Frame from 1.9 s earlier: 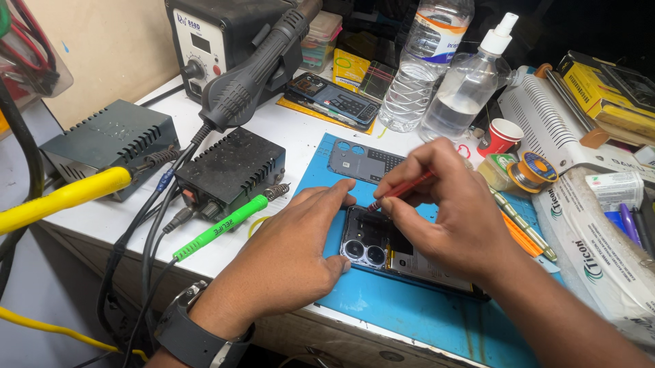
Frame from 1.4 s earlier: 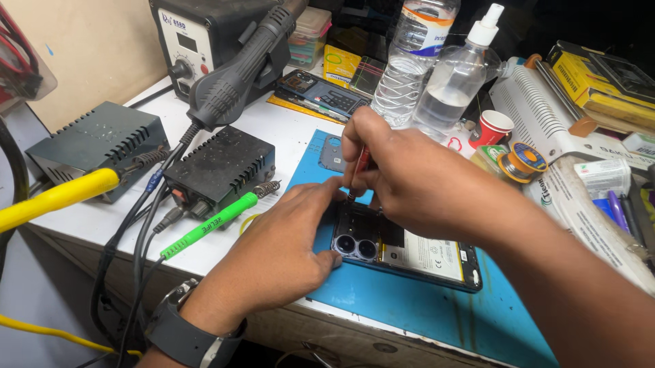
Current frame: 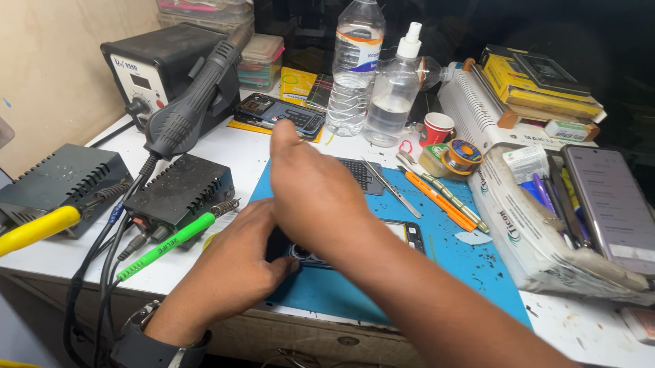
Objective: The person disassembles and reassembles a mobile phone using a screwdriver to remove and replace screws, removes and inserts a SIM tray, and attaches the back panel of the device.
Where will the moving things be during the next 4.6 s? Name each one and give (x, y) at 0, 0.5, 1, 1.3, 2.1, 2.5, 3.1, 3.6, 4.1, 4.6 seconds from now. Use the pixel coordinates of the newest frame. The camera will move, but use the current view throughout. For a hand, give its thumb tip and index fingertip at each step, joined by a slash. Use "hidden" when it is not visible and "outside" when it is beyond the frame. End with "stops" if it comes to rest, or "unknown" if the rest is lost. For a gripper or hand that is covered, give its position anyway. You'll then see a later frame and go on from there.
red precision screwdriver: hidden (334, 143) (373, 147) (371, 149) (370, 149) (360, 164) (332, 199) (326, 202) (327, 202) (333, 200)
left hand: (292, 264)/(295, 205) (290, 259)/(286, 193) (293, 261)/(290, 195) (293, 260)/(290, 194) (292, 260)/(286, 194) (288, 261)/(284, 197) (283, 260)/(285, 197) (282, 260)/(286, 196) (282, 258)/(285, 197) (289, 249)/(287, 196)
right hand: (287, 186)/(287, 147) (326, 148)/(333, 118) (357, 151)/(378, 129) (358, 154)/(377, 132) (356, 152)/(375, 133) (352, 170)/(373, 142) (325, 211)/(341, 178) (318, 217)/(336, 185) (319, 219)/(335, 185) (326, 214)/(343, 179)

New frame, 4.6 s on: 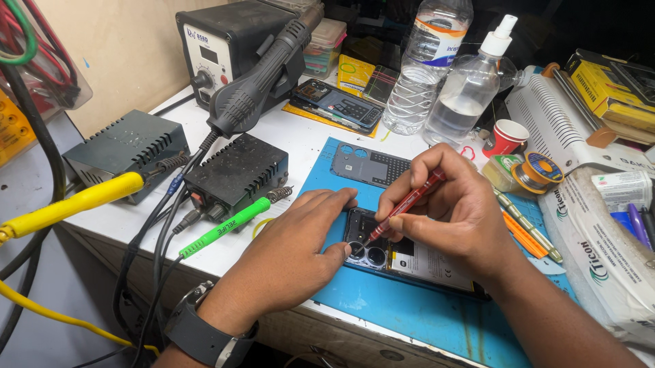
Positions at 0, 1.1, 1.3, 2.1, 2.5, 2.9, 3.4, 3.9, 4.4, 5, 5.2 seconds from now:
red precision screwdriver: (405, 205) (415, 197) (414, 197) (396, 210) (394, 210) (359, 219) (371, 205) (363, 206) (359, 215) (350, 236) (369, 207)
left hand: (345, 250)/(347, 192) (343, 249)/(351, 193) (346, 249)/(349, 195) (328, 245)/(350, 194) (327, 247)/(348, 194) (328, 252)/(353, 208) (326, 247)/(350, 199) (321, 246)/(350, 204) (323, 244)/(345, 200) (322, 242)/(342, 197) (321, 242)/(342, 191)
right hand: (395, 219)/(419, 184) (405, 209)/(431, 173) (405, 208)/(431, 173) (386, 227)/(409, 192) (381, 228)/(406, 196) (355, 242)/(352, 213) (348, 227)/(372, 191) (346, 224)/(358, 195) (329, 234)/(347, 193) (349, 215)/(352, 185) (357, 216)/(373, 189)

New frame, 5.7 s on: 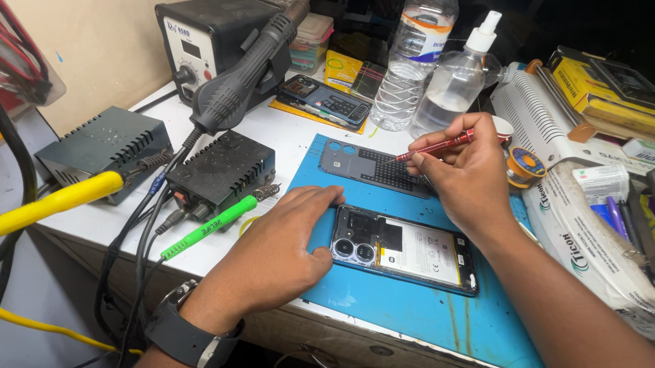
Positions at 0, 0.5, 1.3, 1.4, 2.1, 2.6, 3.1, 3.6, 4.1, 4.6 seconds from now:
red precision screwdriver: (435, 147) (421, 154) (445, 178) (448, 207) (441, 223) (444, 184) (431, 187) (490, 237) (574, 277) (557, 266)
right hand: (420, 151)/(448, 132) (405, 159)/(430, 138) (433, 184)/(470, 162) (437, 214)/(476, 187) (430, 234)/(466, 206) (432, 188)/(469, 162) (419, 193)/(455, 167) (484, 250)/(521, 217) (565, 279)/(610, 261) (548, 266)/(590, 251)

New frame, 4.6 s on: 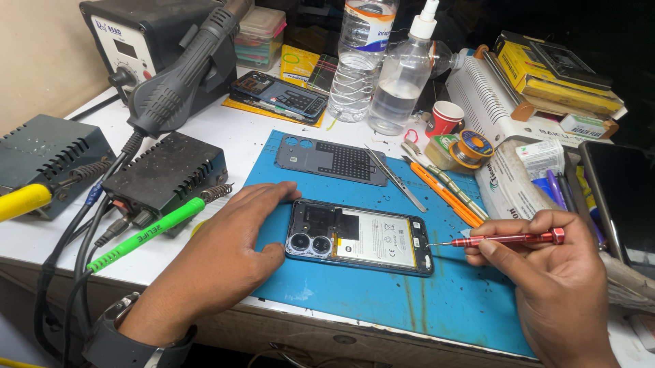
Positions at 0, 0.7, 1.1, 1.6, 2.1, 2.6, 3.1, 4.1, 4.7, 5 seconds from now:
red precision screwdriver: (504, 239) (495, 239) (495, 237) (495, 238) (495, 238) (456, 215) (443, 200) (448, 208) (474, 232) (470, 232)
right hand: (495, 240)/(531, 223) (489, 241)/(519, 224) (489, 240)/(520, 224) (490, 241)/(521, 224) (490, 244)/(523, 224) (439, 225)/(459, 201) (427, 211)/(448, 190) (438, 215)/(443, 194) (468, 244)/(479, 219) (463, 242)/(475, 219)

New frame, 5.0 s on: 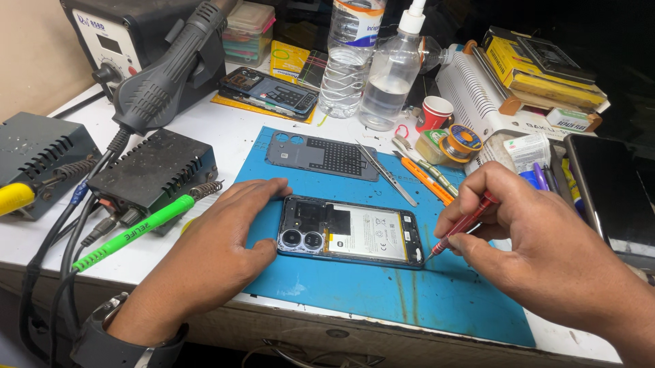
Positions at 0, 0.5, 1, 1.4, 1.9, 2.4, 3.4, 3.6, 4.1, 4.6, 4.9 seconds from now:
red precision screwdriver: (463, 224) (458, 222) (449, 213) (459, 210) (443, 208) (427, 206) stops
phone back panel: (322, 155) (322, 155) (322, 155) (322, 155) (322, 155) (322, 155) (318, 160) (316, 162) (344, 107) (344, 183) (344, 239)
metal tweezers: (388, 174) (388, 174) (388, 174) (388, 174) (388, 174) (363, 149) (398, 181) stops
left hand: (264, 244)/(278, 184) (265, 245)/(279, 184) (267, 246)/(279, 183) (265, 246)/(276, 184) (263, 245)/(274, 184) (269, 244)/(277, 184) (268, 247)/(275, 186) (269, 247)/(276, 187) (275, 247)/(279, 186) (275, 246)/(275, 185) (282, 253)/(278, 189)
right hand: (457, 237)/(469, 213) (453, 237)/(461, 216) (446, 233)/(454, 209) (452, 213)/(460, 195) (454, 220)/(444, 212) (371, 173)/(367, 162) (338, 158)/(335, 134) (339, 157)/(349, 145) (357, 122)/(377, 121) (404, 167)/(409, 162) (376, 269)/(380, 256)

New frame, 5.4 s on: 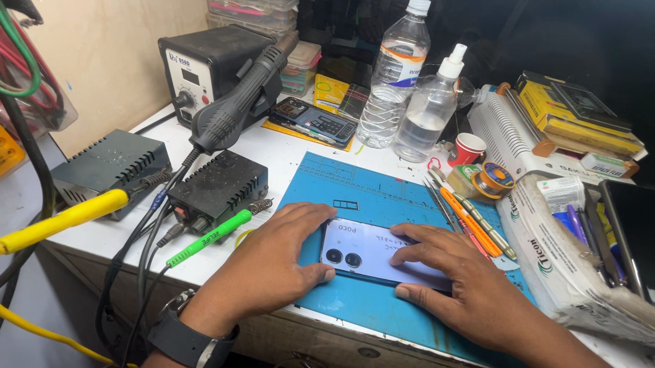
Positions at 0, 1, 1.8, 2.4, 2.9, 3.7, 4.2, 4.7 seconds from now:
smartphone with dual cameras: (386, 259) (386, 259) (386, 259) (386, 259) (387, 256) (414, 260) (340, 200) (304, 170)
left hand: (327, 273)/(327, 213) (326, 268)/(328, 209) (325, 264)/(330, 210) (320, 264)/(320, 245) (319, 268)/(323, 246) (337, 264)/(360, 227) (344, 215)/(351, 186) (313, 184)/(313, 163)
right hand: (401, 292)/(397, 266) (397, 290)/(382, 261) (388, 283)/(368, 246) (422, 292)/(406, 269) (423, 295)/(415, 241) (467, 257)/(450, 238) (396, 172)/(393, 146) (355, 210)/(364, 211)

